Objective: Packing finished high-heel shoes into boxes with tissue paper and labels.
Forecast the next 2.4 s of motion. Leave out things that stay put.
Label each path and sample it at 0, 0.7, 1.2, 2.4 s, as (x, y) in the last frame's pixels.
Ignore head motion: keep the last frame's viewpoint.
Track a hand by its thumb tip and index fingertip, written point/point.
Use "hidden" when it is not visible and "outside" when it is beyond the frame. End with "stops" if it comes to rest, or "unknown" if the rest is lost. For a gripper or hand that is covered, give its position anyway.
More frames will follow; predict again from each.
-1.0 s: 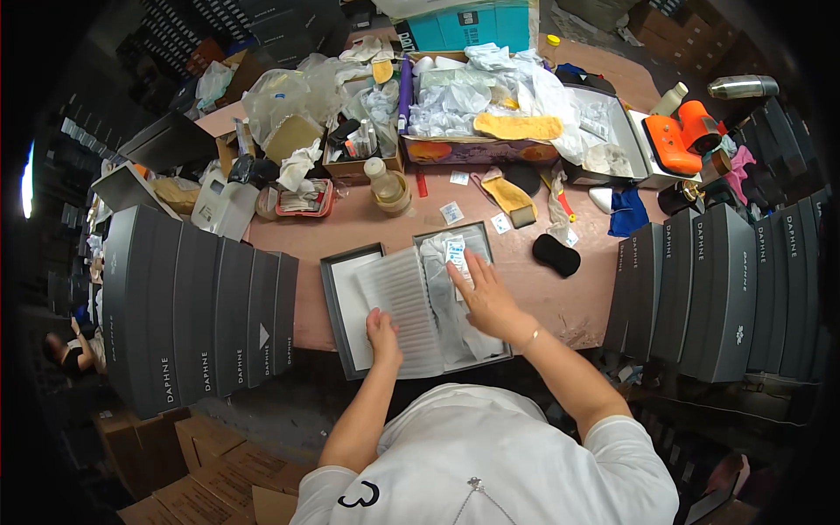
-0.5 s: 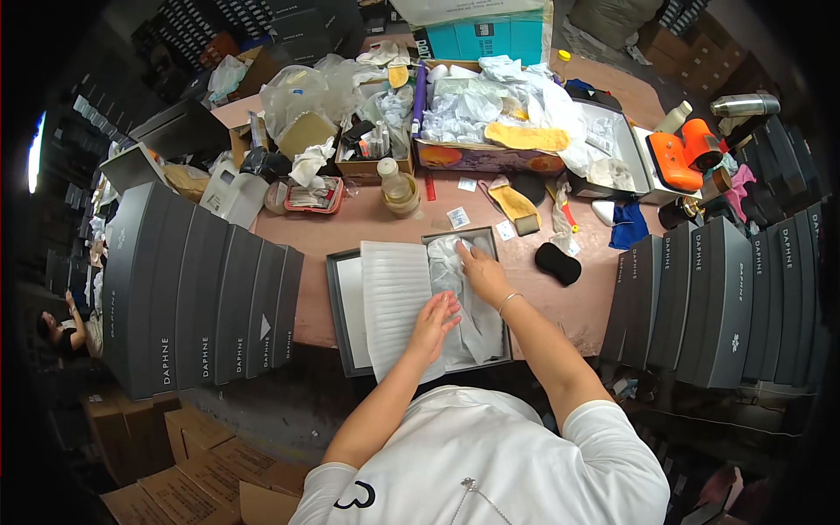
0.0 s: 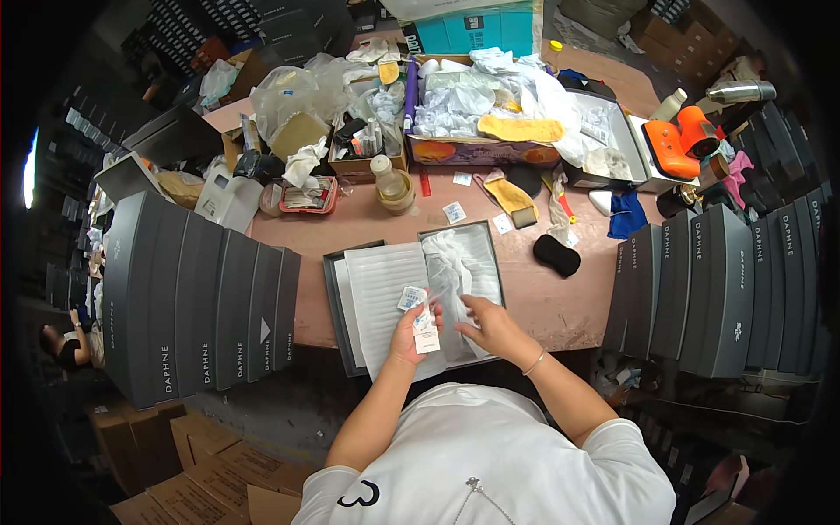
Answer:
white ribbed foam sheet: (385, 304) (385, 304) (385, 304) (405, 296)
paper label with small sachet: (420, 319) (426, 323) (449, 292) (451, 343)
shoe in translucent white bag: (451, 289) (543, 308) (541, 274) hidden
white ribbed foam divider sheet: (482, 265) (482, 265) (466, 281) (536, 266)
left hand: (417, 306)/(428, 292) (431, 310)/(428, 297) (448, 301)/(433, 295) (426, 313)/(414, 294)
right hand: (452, 336)/(456, 302) (558, 333)/(546, 322) (476, 305)/(476, 296) (490, 367)/(481, 358)

